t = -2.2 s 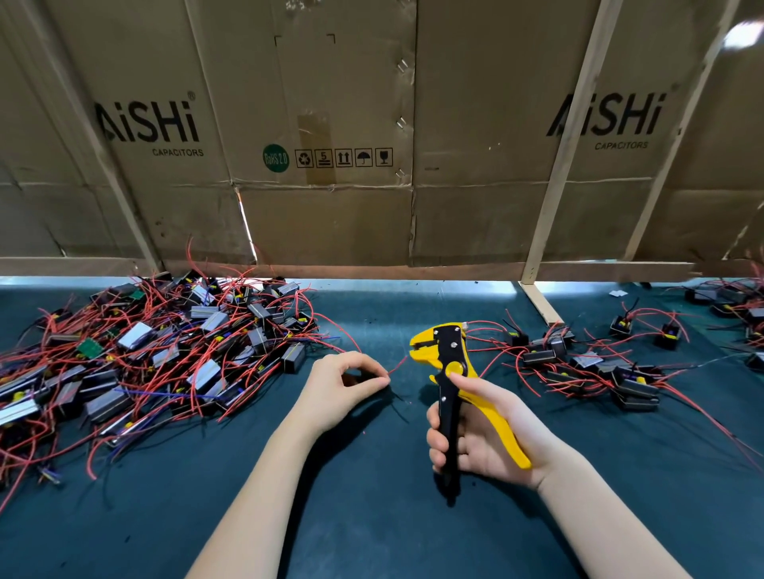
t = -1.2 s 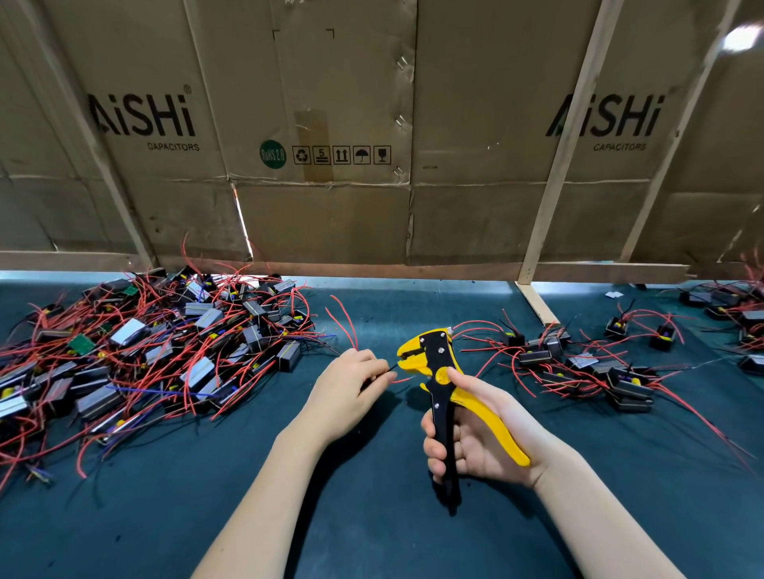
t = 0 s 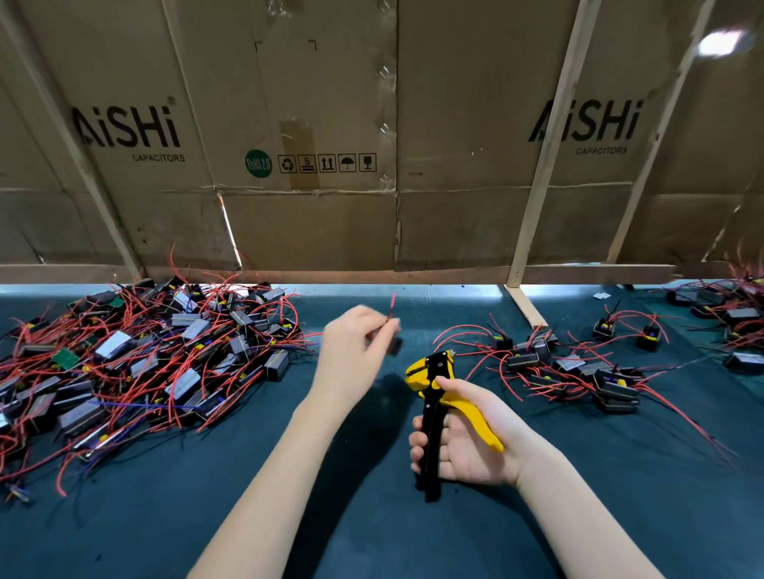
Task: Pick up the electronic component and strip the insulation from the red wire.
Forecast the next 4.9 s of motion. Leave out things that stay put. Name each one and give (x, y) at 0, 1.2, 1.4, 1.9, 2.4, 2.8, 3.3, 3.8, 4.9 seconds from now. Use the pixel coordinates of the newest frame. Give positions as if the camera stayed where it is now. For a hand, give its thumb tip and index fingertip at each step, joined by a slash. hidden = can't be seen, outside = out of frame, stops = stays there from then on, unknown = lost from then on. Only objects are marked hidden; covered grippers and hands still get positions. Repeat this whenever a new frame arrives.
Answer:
black component with red wires: (277, 364) (293, 366) (308, 376) (357, 392) (364, 402) (381, 413) (366, 419) (364, 418) (359, 428)
left hand: (400, 320)/(404, 327) (298, 380)/(286, 366) (319, 390)/(320, 379) (355, 408)/(364, 361) (376, 394)/(373, 383) (397, 393)/(391, 398) (383, 377)/(386, 386) (382, 372)/(386, 382) (383, 434)/(385, 419)
right hand: (429, 385)/(417, 430) (432, 387)/(419, 428) (432, 387)/(419, 429) (432, 388)/(419, 429) (431, 387)/(418, 430) (432, 387)/(419, 430) (431, 386)/(422, 435) (432, 381)/(432, 440) (434, 378)/(423, 426)

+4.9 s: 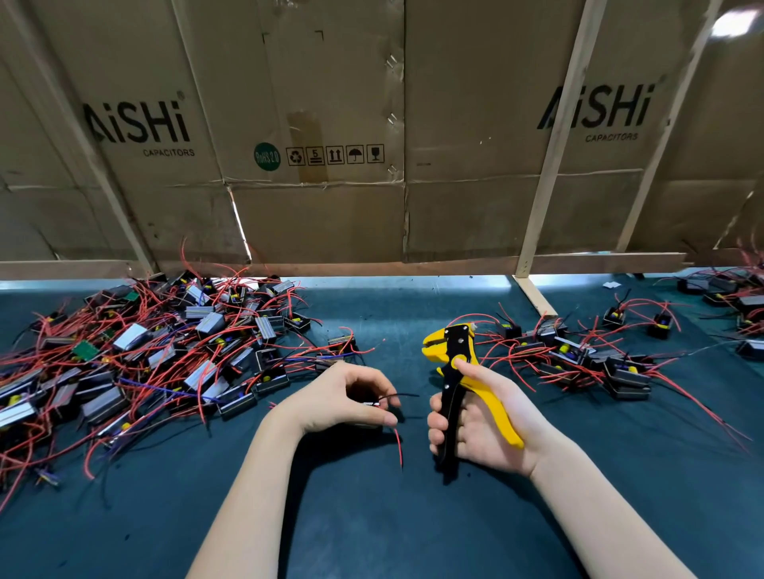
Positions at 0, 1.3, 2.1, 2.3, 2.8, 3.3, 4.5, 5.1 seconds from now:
black component with red wires: (372, 414) (369, 396) (360, 379) (370, 399) hidden hidden hidden hidden
black component with red wires: (265, 328) (265, 328) (265, 328) (265, 328) (265, 328) (265, 328) (300, 332) hidden
left hand: (395, 421)/(397, 406) (377, 356)/(380, 365) (383, 386)/(368, 381) (392, 351)/(383, 363) (403, 337)/(406, 309) (324, 370)/(314, 360) (270, 359)/(282, 336) (336, 354)/(338, 344)
right hand: (446, 366)/(435, 412) (450, 360)/(451, 420) (451, 363)/(434, 402) stops

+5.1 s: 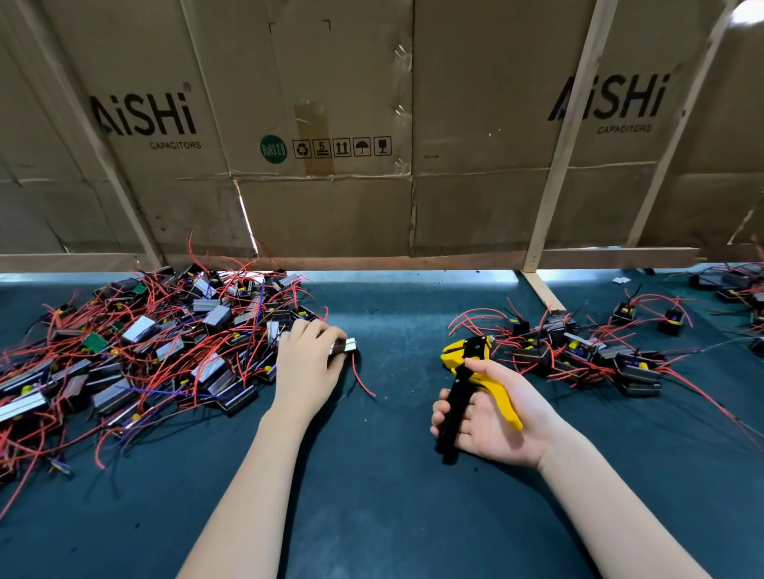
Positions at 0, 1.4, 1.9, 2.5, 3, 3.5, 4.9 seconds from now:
yellow and black wire stripper: (469, 377) (466, 373) (467, 372) (465, 368) (493, 356) (478, 368) (459, 376)
black component with red wires: (343, 346) hidden hidden hidden (357, 373) (365, 371) hidden
left hand: (342, 348)/(344, 338) (392, 361)/(401, 378) (392, 362)/(399, 379) (391, 360)/(398, 376) (361, 343)/(370, 347) (377, 384)/(390, 370) (395, 360)/(402, 374)
right hand: (457, 365)/(439, 397) (458, 374)/(451, 414) (459, 365)/(461, 416) (454, 356)/(468, 407) (476, 340)/(469, 391) (463, 358)/(451, 399) (448, 361)/(455, 421)

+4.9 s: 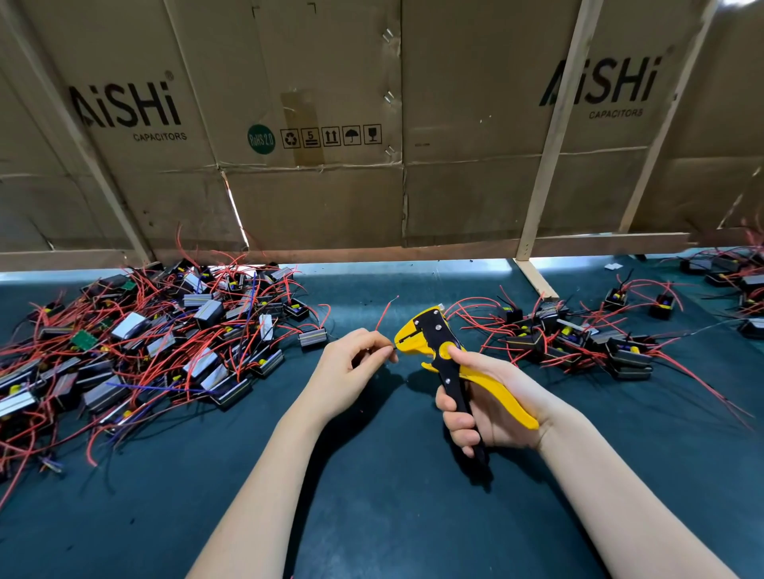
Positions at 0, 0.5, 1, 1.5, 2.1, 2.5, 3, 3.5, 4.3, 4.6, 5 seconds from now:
yellow and black wire stripper: (452, 364) (455, 358) (463, 364) (465, 363) (462, 363) (462, 362) (459, 362) (449, 367) (451, 366) (459, 355) (471, 357)
black component with red wires: (314, 339) (314, 339) (314, 339) (329, 350) (348, 364) (357, 363) (368, 379) (364, 378) (366, 379) (368, 380) (369, 385)
left hand: (389, 350)/(396, 364) (386, 353)/(392, 366) (440, 286)/(449, 286) (340, 332)/(336, 304) (371, 363)/(364, 364) (356, 337)/(339, 337) (380, 361)/(389, 367) (386, 356)/(387, 368) (387, 358)/(392, 369) (387, 359)/(394, 368) (382, 367)/(383, 370)
right hand: (442, 349)/(450, 409) (446, 344)/(445, 401) (448, 355)/(436, 388) (448, 354)/(437, 388) (449, 355)/(436, 389) (449, 356)/(437, 390) (449, 360)/(439, 396) (445, 370)/(440, 411) (439, 359)/(450, 410) (447, 351)/(459, 391) (454, 348)/(442, 380)

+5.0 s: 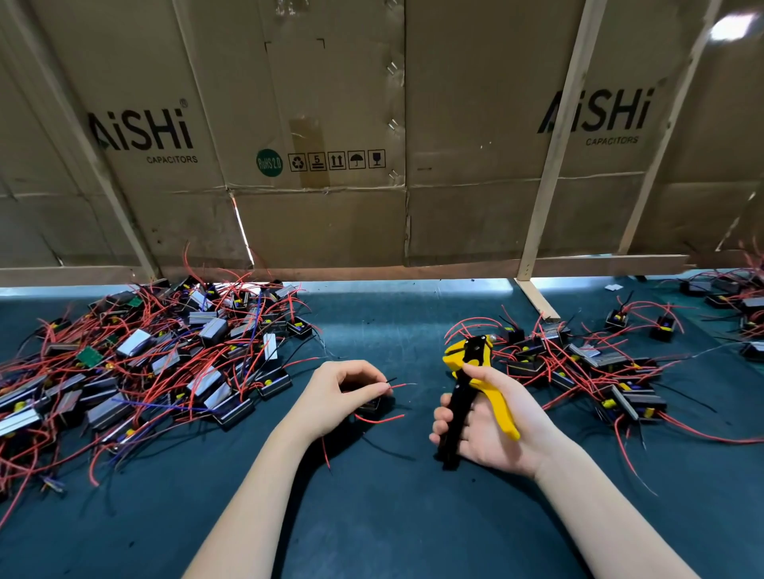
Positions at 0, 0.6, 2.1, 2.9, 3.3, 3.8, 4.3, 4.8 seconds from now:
yellow and black wire stripper: (473, 378) (446, 391) (476, 410) (462, 384) (464, 384) (462, 383) stops
black component with red wires: (371, 406) (372, 403) (582, 311) hidden hidden hidden hidden hidden
black component with red and blue wires: (233, 411) (233, 411) (233, 411) (253, 406) (380, 401) hidden hidden hidden
left hand: (385, 387)/(386, 391) (387, 379)/(389, 390) (518, 342)/(510, 286) (258, 426)/(256, 417) (392, 407)/(369, 399) (404, 360)/(411, 367) (397, 366)/(398, 372) (395, 362)/(398, 368)
right hand: (457, 370)/(444, 402) (436, 388)/(439, 435) (448, 377)/(429, 404) (447, 370)/(430, 409) (449, 370)/(430, 409) (455, 393)/(436, 412) (464, 400)/(440, 420) (452, 382)/(453, 423)

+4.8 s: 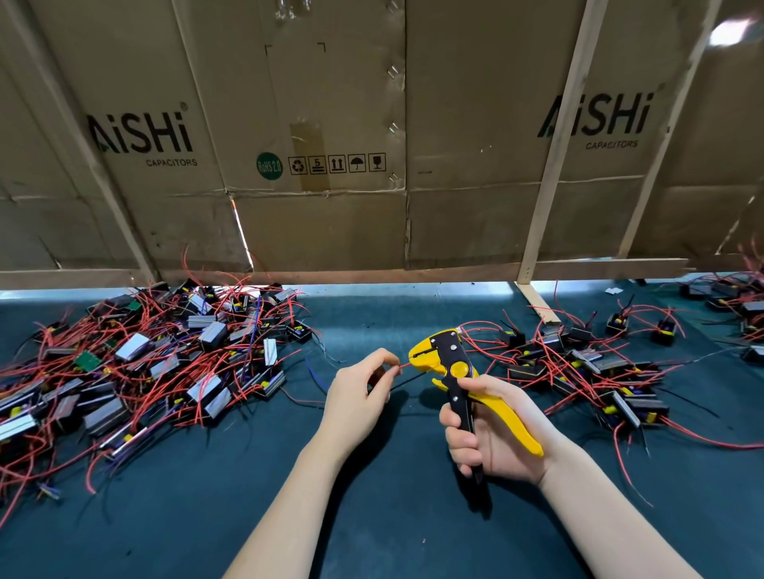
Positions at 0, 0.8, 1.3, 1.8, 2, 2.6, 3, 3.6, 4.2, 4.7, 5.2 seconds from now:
yellow and black wire stripper: (462, 383) (471, 383) (471, 385) (465, 385) (463, 386) (465, 388) (462, 388) (464, 391) (464, 389) (484, 377) (489, 361)
black component with red and blue wires: hidden (369, 402) (369, 400) (380, 407) hidden hidden hidden hidden (530, 364) stops
left hand: (396, 366)/(399, 373) (396, 361)/(394, 390) (390, 352)/(396, 380) (396, 363)/(400, 374) (401, 368)/(402, 380) (403, 370)/(407, 380) (399, 370)/(403, 383) (398, 384)/(394, 388) (445, 401)/(444, 320) (314, 353)/(312, 331) (253, 362)/(249, 342)
right hand: (454, 387)/(455, 429) (457, 375)/(446, 406) (457, 376)/(444, 406) (456, 385)/(445, 415) (469, 396)/(447, 419) (458, 390)/(454, 425) (451, 383)/(459, 431) (451, 378)/(435, 416) (448, 380)/(430, 407) (472, 358)/(448, 391) (444, 388)/(450, 384)

